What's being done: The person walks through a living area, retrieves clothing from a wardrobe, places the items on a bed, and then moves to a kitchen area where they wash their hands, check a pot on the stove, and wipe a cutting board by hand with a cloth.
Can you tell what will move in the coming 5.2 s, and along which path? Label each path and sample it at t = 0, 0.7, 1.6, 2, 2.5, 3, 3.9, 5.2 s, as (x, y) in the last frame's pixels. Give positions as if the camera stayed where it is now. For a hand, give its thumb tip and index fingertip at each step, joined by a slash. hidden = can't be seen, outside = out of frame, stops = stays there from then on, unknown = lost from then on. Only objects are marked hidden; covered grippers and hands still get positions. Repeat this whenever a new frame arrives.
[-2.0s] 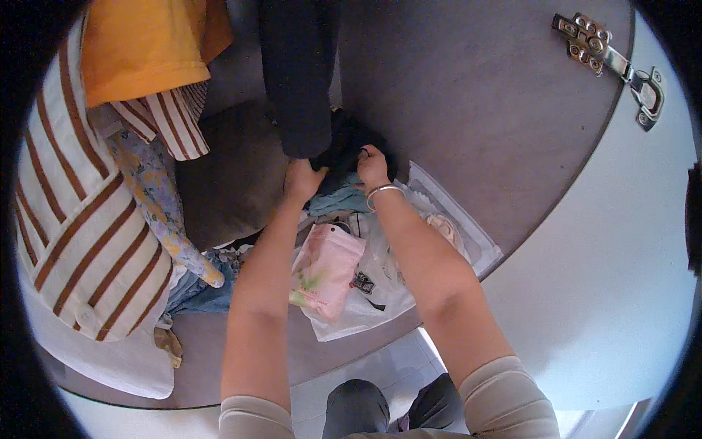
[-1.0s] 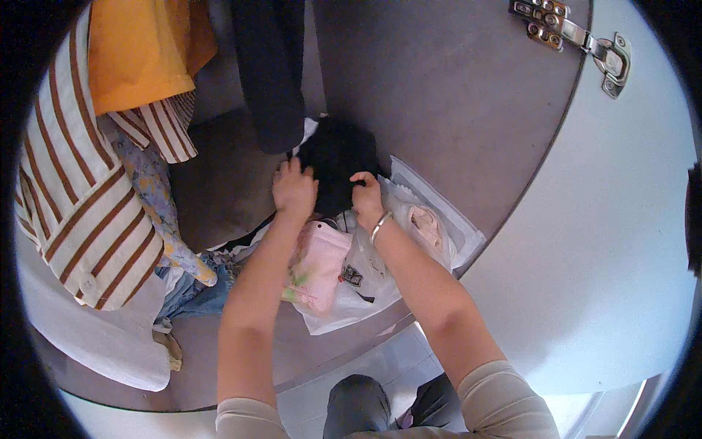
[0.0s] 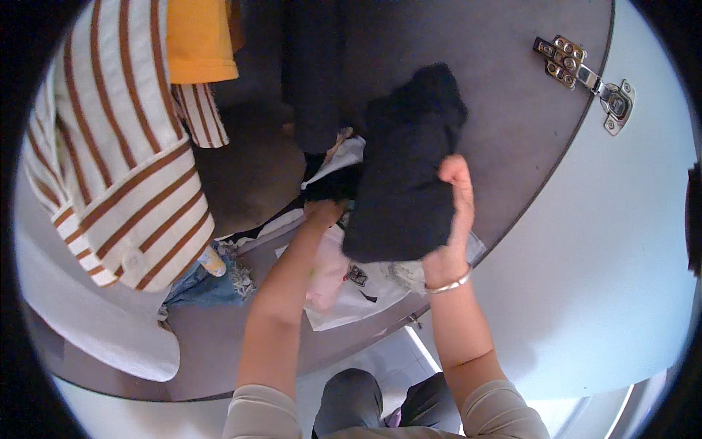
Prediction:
folded black shorts: (404, 170) (371, 334) outside outside hidden hidden hidden hidden
pink plastic pouch: (328, 272) (328, 272) (328, 272) (328, 272) (328, 272) (328, 272) (308, 266) (279, 287)
left hand: (344, 186)/(339, 187) (276, 351)/(273, 327) unknown
right hand: (434, 176)/(438, 174) (498, 281)/(486, 287) unknown

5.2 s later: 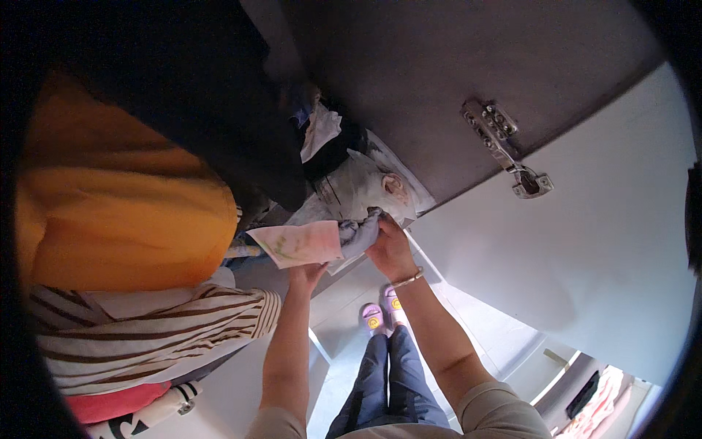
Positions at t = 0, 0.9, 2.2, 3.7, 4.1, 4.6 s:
gray boxer briefs: (360, 233) (421, 321) (581, 402) (637, 328) (629, 317) (629, 317)
pink plastic pouch: (298, 244) (319, 223) stops
left hand: (299, 242)/(303, 231) (372, 312)/(374, 297) (615, 402)/(613, 403) (618, 362)/(616, 360) (602, 368)/(602, 366) (535, 402)/(539, 398)
right hand: (379, 218)/(375, 206) (471, 323)/(468, 310) (589, 428)/(593, 424) (644, 347)/(642, 343) (596, 350)/(596, 350) (546, 400)/(540, 400)

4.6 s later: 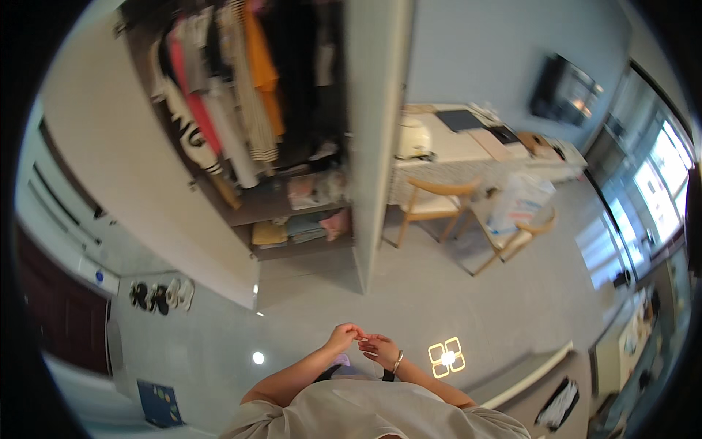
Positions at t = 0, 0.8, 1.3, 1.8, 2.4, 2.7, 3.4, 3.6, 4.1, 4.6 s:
white wardrobe door: (373, 132) (400, 92) (385, 79) (332, 64) (300, 44) (305, 38) (267, 142) stops
white wardrobe door: (126, 165) (126, 165) (112, 151) (122, 127) (176, 94) (189, 89) (219, 167) stops
left hand: (357, 332)/(363, 332) (199, 285)/(184, 292) (183, 268)/(170, 266) (226, 255)/(217, 244) (262, 197)/(255, 187) (271, 185)/(263, 177) (220, 279)/(218, 281) (195, 342)/(196, 343) (141, 367)/(142, 366) (93, 354)/(94, 356)
right hand: (370, 340)/(365, 338) (376, 230)/(391, 220) (338, 238)/(356, 228) (298, 233)/(309, 216) (267, 205)/(276, 185) (270, 196)/(278, 177) (241, 262)/(240, 248) (200, 324)/(192, 316) (149, 368)/(146, 369) (95, 356)/(92, 357)

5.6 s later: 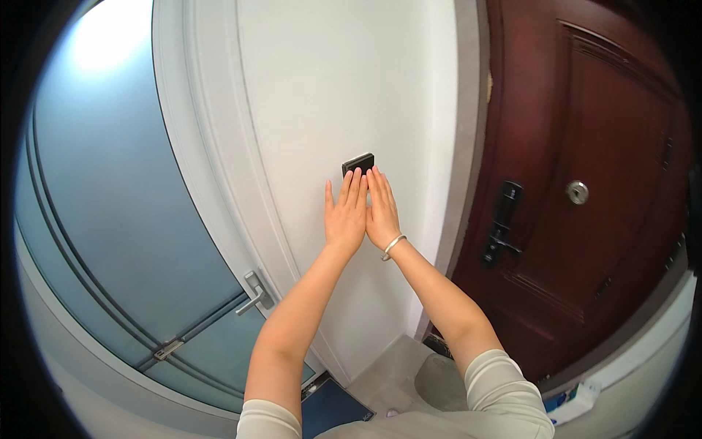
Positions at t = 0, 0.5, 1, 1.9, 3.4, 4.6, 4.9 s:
left hand: (361, 205)/(363, 177) (313, 297)/(304, 262) unknown
right hand: (369, 201)/(371, 173) (303, 284)/(298, 254) unknown

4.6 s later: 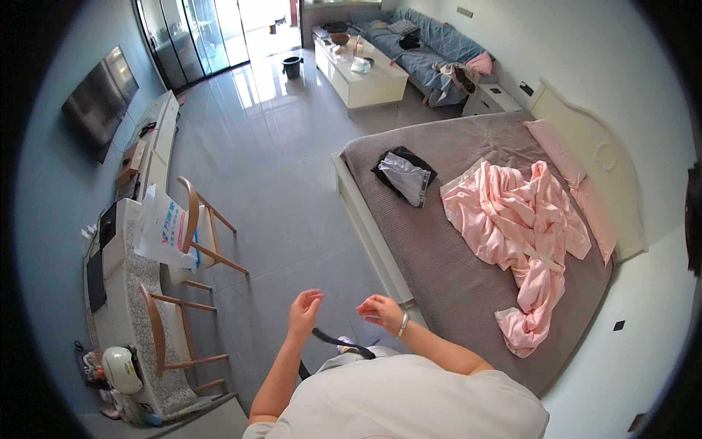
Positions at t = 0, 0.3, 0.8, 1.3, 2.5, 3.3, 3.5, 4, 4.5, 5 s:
white ankle sock: hidden hidden (460, 132) (460, 132) (460, 132) (461, 135) (459, 132) (458, 139) (462, 111) (482, 90)
white ankle sock: hidden hidden (455, 129) (455, 129) (455, 129) (455, 129) (455, 129) (455, 133) (461, 108) (479, 89)
left hand: (320, 298)/(320, 291) (312, 230)/(314, 226) (274, 133)/(276, 134) (318, 78)/(321, 79) (445, 76)/(447, 77) (456, 101)/(457, 102) (453, 97)/(456, 98) (452, 104)/(455, 105) (458, 86)/(459, 87) (464, 70)/(465, 68)
right hand: (369, 301)/(366, 304) (357, 240)/(355, 239) (308, 129)/(307, 126) (337, 103)/(336, 103) (444, 102)/(444, 104) (454, 135)/(456, 138) (455, 133)/(456, 136) (449, 136)/(450, 137) (461, 114)/(462, 116) (483, 93)/(482, 92)

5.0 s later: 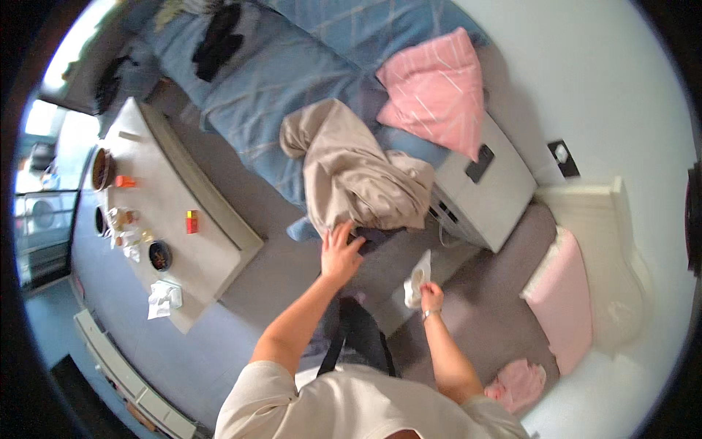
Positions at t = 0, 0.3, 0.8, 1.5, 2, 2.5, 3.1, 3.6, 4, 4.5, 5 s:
white ankle sock: (412, 289) (411, 277) (438, 288) (477, 304) hidden hidden hidden hidden hidden hidden hidden
navy underwear: (375, 237) (377, 240) (395, 260) (465, 275) hidden hidden hidden hidden hidden hidden hidden
beige trousers: (356, 176) (356, 176) (356, 176) (356, 183) (396, 214) (374, 240) (311, 156) (243, 133) (251, 85) (260, 129) (264, 111)
black shirt: (218, 42) (218, 42) (218, 42) (218, 42) (218, 42) (218, 42) (218, 42) (218, 42) (218, 42) (224, 35) (217, 68)
left hand: (360, 258)/(362, 239) (362, 249)/(366, 239) (415, 301)/(419, 291) (332, 208)/(325, 206) (464, 296)/(466, 276) (320, 257)/(303, 229) (246, 249)/(250, 237) (185, 104)/(178, 100) (223, 77)/(231, 65) (212, 59)/(207, 48) (189, 84)/(193, 81)
right hand: (423, 288)/(422, 288) (425, 280)/(423, 276) (406, 277)/(404, 282) (485, 283)/(490, 264) (443, 235)/(422, 238) (415, 314)/(397, 290) (153, 112)/(172, 71) (276, 115)/(279, 111) (254, 70)/(249, 81) (250, 113)/(266, 121) (232, 109)/(234, 118)

